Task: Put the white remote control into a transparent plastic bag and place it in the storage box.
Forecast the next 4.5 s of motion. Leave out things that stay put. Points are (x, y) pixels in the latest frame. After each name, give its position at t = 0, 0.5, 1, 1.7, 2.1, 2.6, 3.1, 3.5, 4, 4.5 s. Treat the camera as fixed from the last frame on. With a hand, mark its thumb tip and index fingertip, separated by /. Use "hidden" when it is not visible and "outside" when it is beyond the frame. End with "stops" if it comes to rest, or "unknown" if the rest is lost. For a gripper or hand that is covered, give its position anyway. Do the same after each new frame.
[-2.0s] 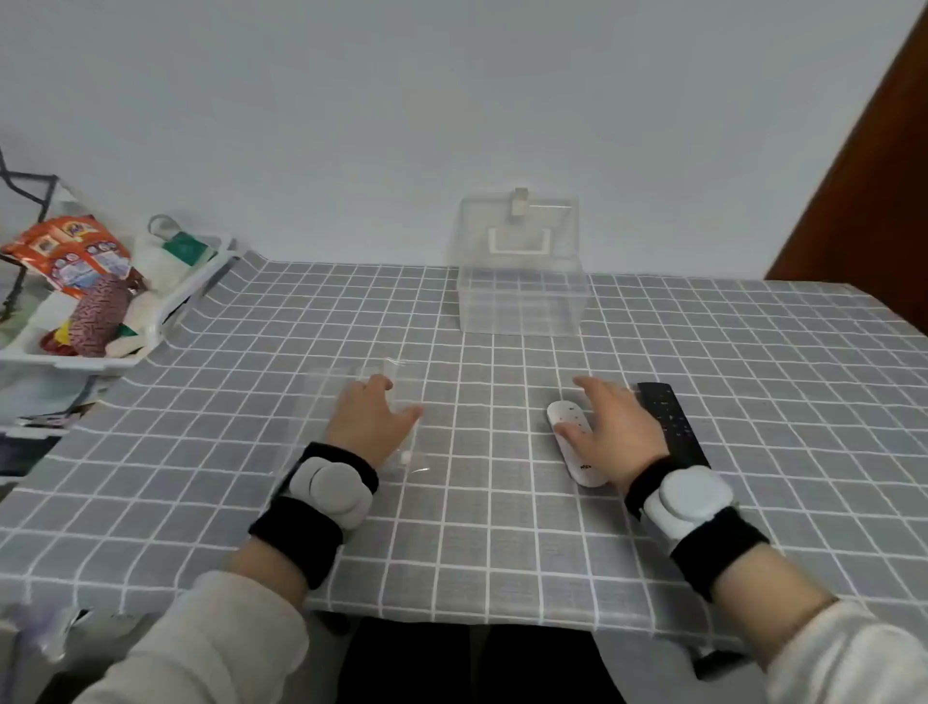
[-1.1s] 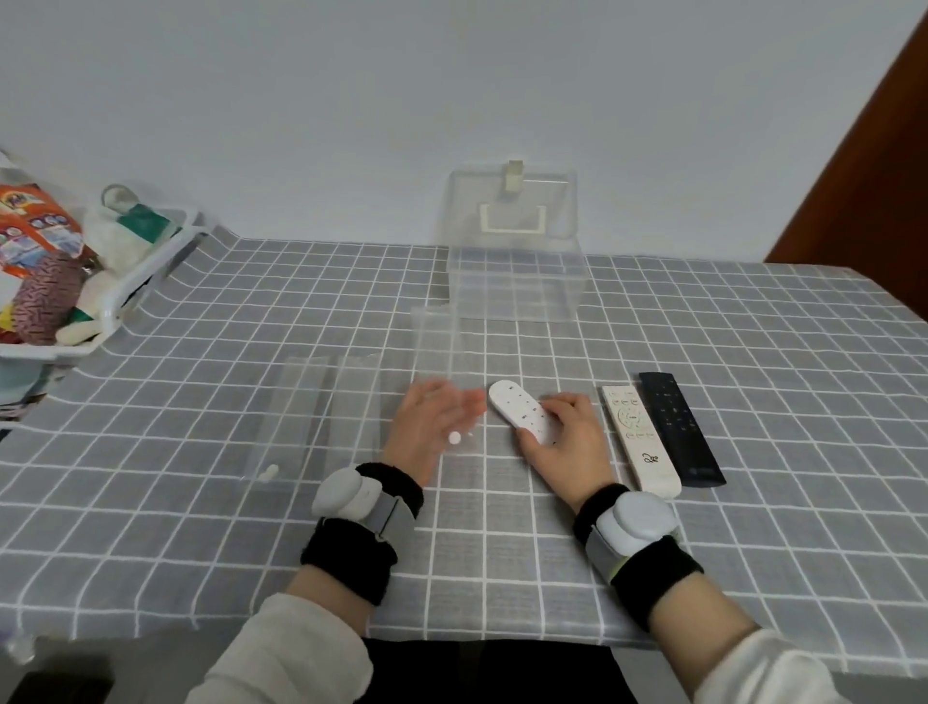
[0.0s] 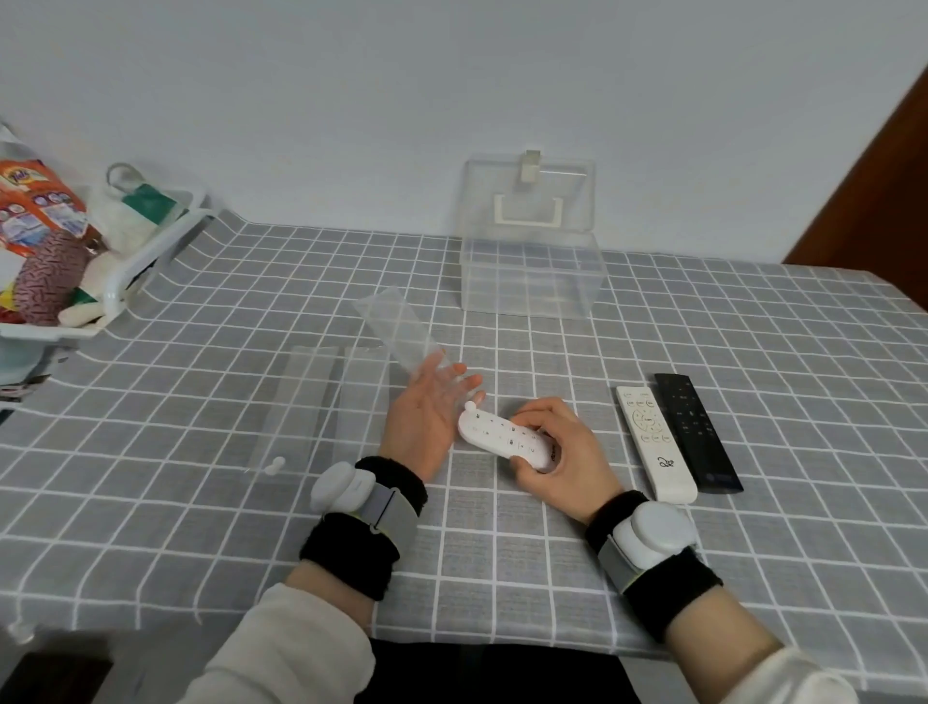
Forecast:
small oval white remote: (506, 437) (510, 418) (485, 397) (485, 391) (483, 393) (491, 389) (490, 384) (491, 378) (486, 372) (446, 348)
transparent plastic bag: (418, 353) (431, 349) (430, 358) (469, 372) (467, 376) (484, 379) (492, 388) (499, 391) (497, 391) (465, 375)
left hand: (440, 359)/(455, 348) (488, 397)/(497, 370) (473, 384)/(487, 366) (504, 408)/(524, 393) (467, 378)/(479, 357) (490, 396)/(508, 377) (484, 389)/(499, 372) (494, 400)/(505, 379) (501, 409)/(505, 378) (463, 381)/(456, 352)
right hand: (506, 461)/(505, 426) (502, 448)/(516, 401) (504, 448)/(519, 398) (512, 444)/(516, 392) (514, 442)/(518, 393) (516, 442)/(518, 393) (514, 438)/(524, 400) (517, 427)/(528, 408) (513, 433)/(520, 409) (522, 440)/(518, 402)

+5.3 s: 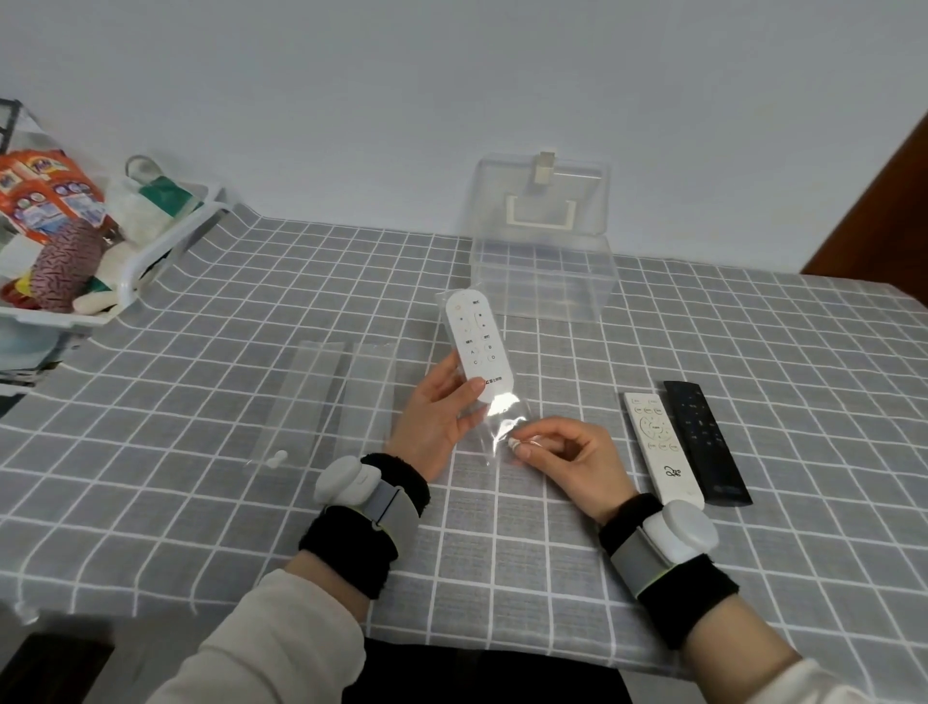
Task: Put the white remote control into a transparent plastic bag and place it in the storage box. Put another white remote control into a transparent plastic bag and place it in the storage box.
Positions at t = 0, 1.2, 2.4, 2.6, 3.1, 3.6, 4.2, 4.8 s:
small oval white remote: (478, 345) (489, 357) (540, 226) (526, 265) (517, 297) stops
transparent plastic bag: (486, 373) (498, 383) (554, 228) (542, 263) (531, 296) (531, 303) stops
transparent plastic bag: (365, 401) (365, 401) (365, 401) (365, 401) (365, 401) (366, 397) (367, 393) (472, 403)
left hand: (484, 384)/(479, 342) (477, 380)/(484, 358) (476, 245)/(472, 236) (487, 249)/(476, 237) (483, 251)/(472, 238) (442, 252)/(435, 252) (405, 395)/(350, 372) (501, 379)/(467, 365)
right hand: (515, 450)/(511, 430) (526, 452)/(566, 451) (590, 229)/(581, 228) (569, 249)/(560, 252) (561, 290)/(550, 293) (585, 221)/(577, 221) (543, 405)/(534, 401) (528, 431)/(518, 421)

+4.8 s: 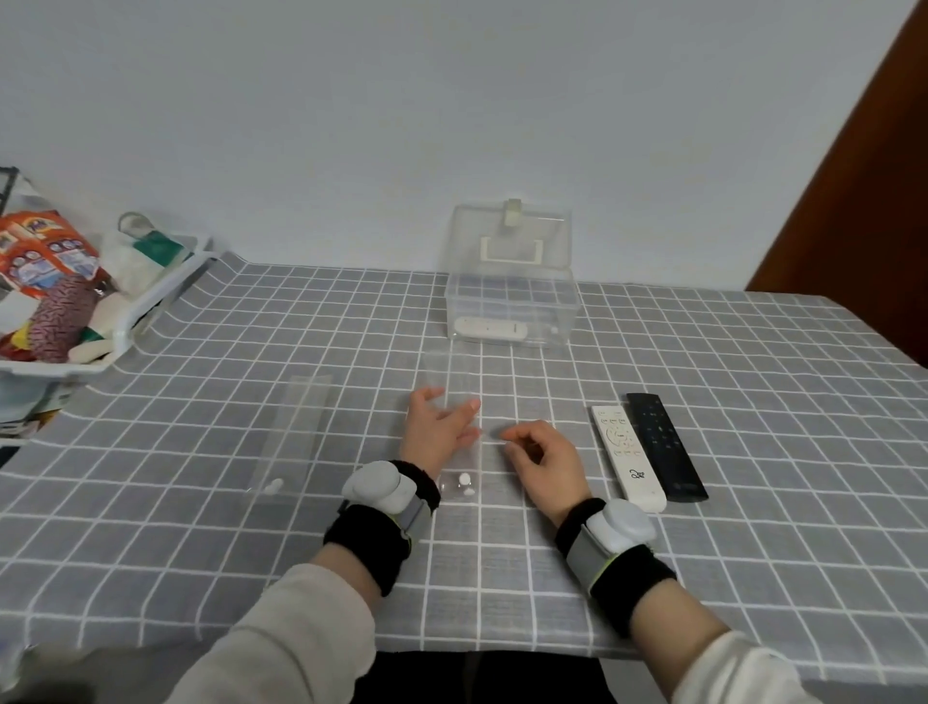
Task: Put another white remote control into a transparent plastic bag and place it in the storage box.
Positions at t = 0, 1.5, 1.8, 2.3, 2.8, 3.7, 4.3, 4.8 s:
long rectangular white remote: (628, 456) (612, 441) (578, 440) (530, 415) (501, 462) (502, 433) (500, 433) (480, 421)
transparent plastic bag: (451, 421) (428, 393) (427, 391) (421, 391) (409, 394) (415, 380) (426, 378) (411, 386)
left hand: (478, 399)/(447, 389) (410, 385)/(454, 379) (415, 389)/(452, 380) (408, 388)/(446, 384) (393, 394)/(435, 382) (460, 395)/(456, 378) (471, 405)/(481, 392) (447, 395)/(458, 385)
right hand: (505, 446)/(496, 437) (607, 451)/(608, 418) (566, 453)/(571, 421) (527, 438)/(535, 407) (514, 477)/(505, 458) (504, 461)/(509, 429) (502, 462)/(510, 428) (505, 458)/(512, 419)

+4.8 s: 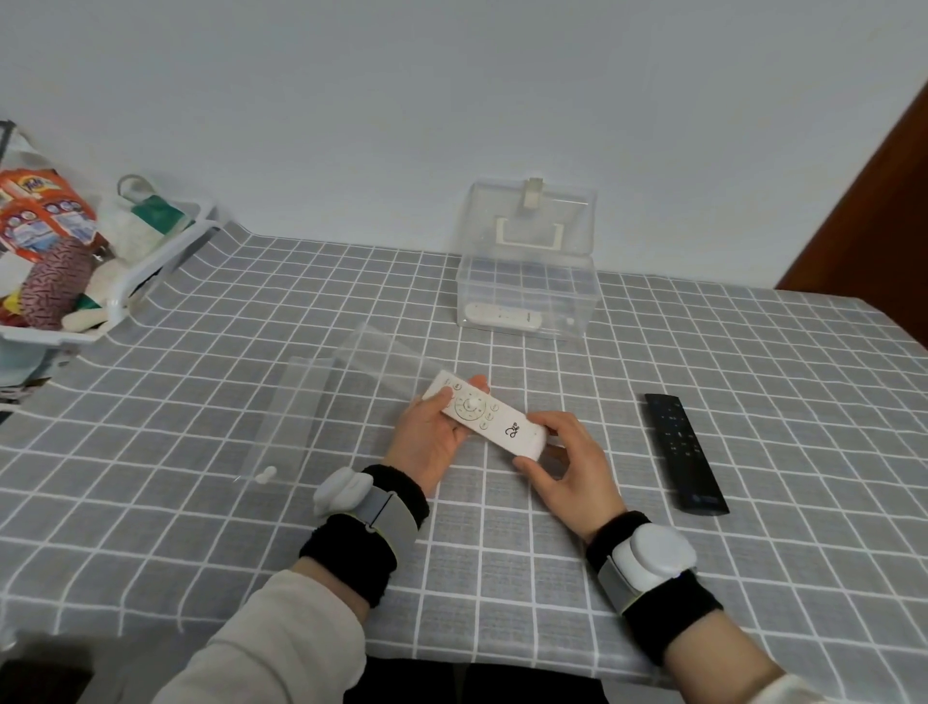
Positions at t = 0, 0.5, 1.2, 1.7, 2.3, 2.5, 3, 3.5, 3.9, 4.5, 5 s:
long rectangular white remote: (487, 415) (487, 412) (482, 407) (473, 393) (468, 389) (470, 385) (468, 377) (460, 378) (437, 365) (458, 361) (478, 365)
transparent plastic bag: (416, 377) (455, 377) (457, 383) (460, 382) (461, 382) (464, 381) (472, 384) (467, 387) (447, 380) (463, 375) (481, 381)
left hand: (454, 387)/(466, 376) (487, 405)/(500, 391) (485, 401)/(501, 385) (495, 411)/(505, 391) (481, 396)/(491, 379) (481, 397)/(495, 381) (490, 401)/(503, 386) (485, 405)/(489, 380) (457, 384)/(451, 361) (470, 386)/(476, 368) (482, 403)/(495, 373)
right hand: (512, 458)/(523, 417) (500, 471)/(515, 420) (519, 460)/(517, 420) (510, 445)/(520, 433) (504, 437)/(509, 443) (506, 439)/(515, 451) (503, 429)/(531, 458) (497, 437)/(516, 456) (490, 456)/(490, 443) (486, 452)/(484, 442) (490, 447)/(494, 439)

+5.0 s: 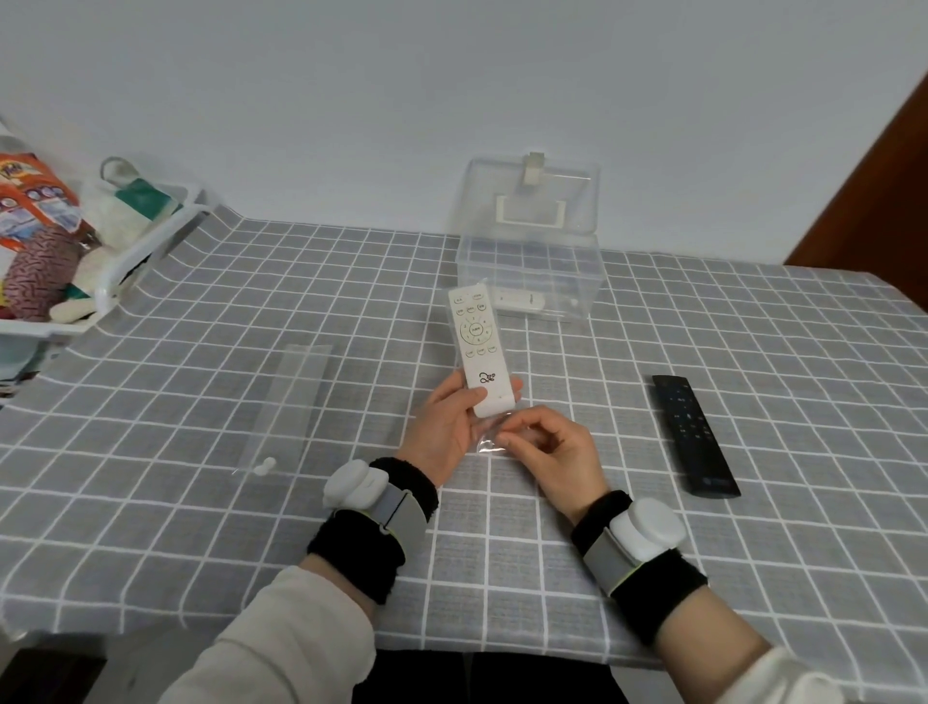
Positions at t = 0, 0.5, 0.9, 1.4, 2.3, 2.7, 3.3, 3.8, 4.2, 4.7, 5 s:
long rectangular white remote: (481, 350) (489, 354) (491, 355) (488, 353) (474, 346) (479, 345) (489, 354) (511, 324) (560, 195) (513, 244) (511, 271)
transparent plastic bag: (484, 366) (490, 370) (493, 370) (490, 369) (477, 362) (483, 361) (491, 370) (514, 338) (566, 203) (521, 246) (519, 272)
left hand: (486, 388)/(498, 358) (493, 397)/(508, 366) (494, 398)/(506, 367) (493, 394)/(505, 365) (483, 386)/(492, 353) (487, 389)/(494, 356) (493, 395)/(505, 366) (513, 350)/(523, 331) (467, 254)/(469, 244) (467, 247)/(466, 227) (464, 247)/(462, 228)
right hand: (496, 434)/(500, 426) (499, 437)/(518, 431) (505, 437)/(536, 444) (501, 439)/(516, 435) (498, 438)/(502, 421) (500, 440)/(516, 418) (509, 445)/(546, 437) (524, 373)/(520, 357) (584, 227)/(584, 216) (548, 246)/(545, 236) (541, 263)/(536, 266)

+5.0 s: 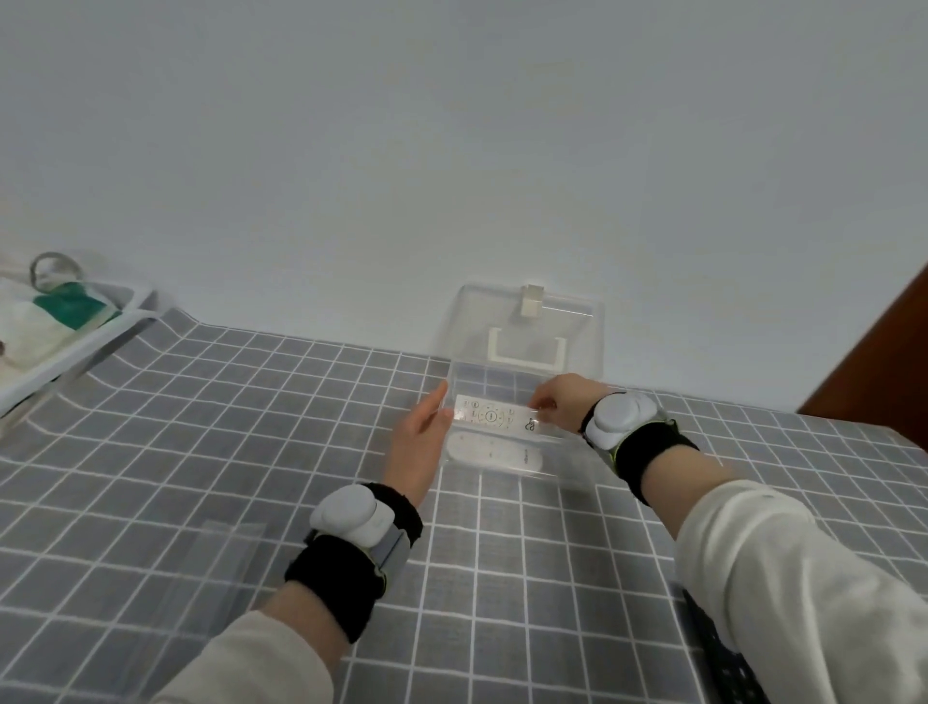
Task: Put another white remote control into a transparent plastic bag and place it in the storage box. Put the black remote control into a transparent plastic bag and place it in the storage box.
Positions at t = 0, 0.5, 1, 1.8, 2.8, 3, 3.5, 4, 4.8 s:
black remote: (725, 665) (725, 665) (725, 665) (725, 665) (725, 665) (725, 665) (725, 665) (723, 647) (527, 667)
transparent plastic bag: (196, 598) (196, 598) (196, 598) (211, 574) (434, 594) (433, 592) (446, 573) (419, 549) (398, 557)
left hand: (449, 405)/(448, 376) (450, 405)/(446, 377) (442, 406)/(436, 386) (219, 617)/(189, 567) (474, 637)/(399, 556) (430, 607)/(408, 564) (443, 605)/(465, 574) (406, 586)/(446, 564) (390, 600)/(424, 575)
right hand: (539, 412)/(532, 412) (533, 419)/(526, 415) (573, 382)/(545, 379) (548, 655)/(524, 649) outside outside outside outside/(747, 660) outside/(526, 692)

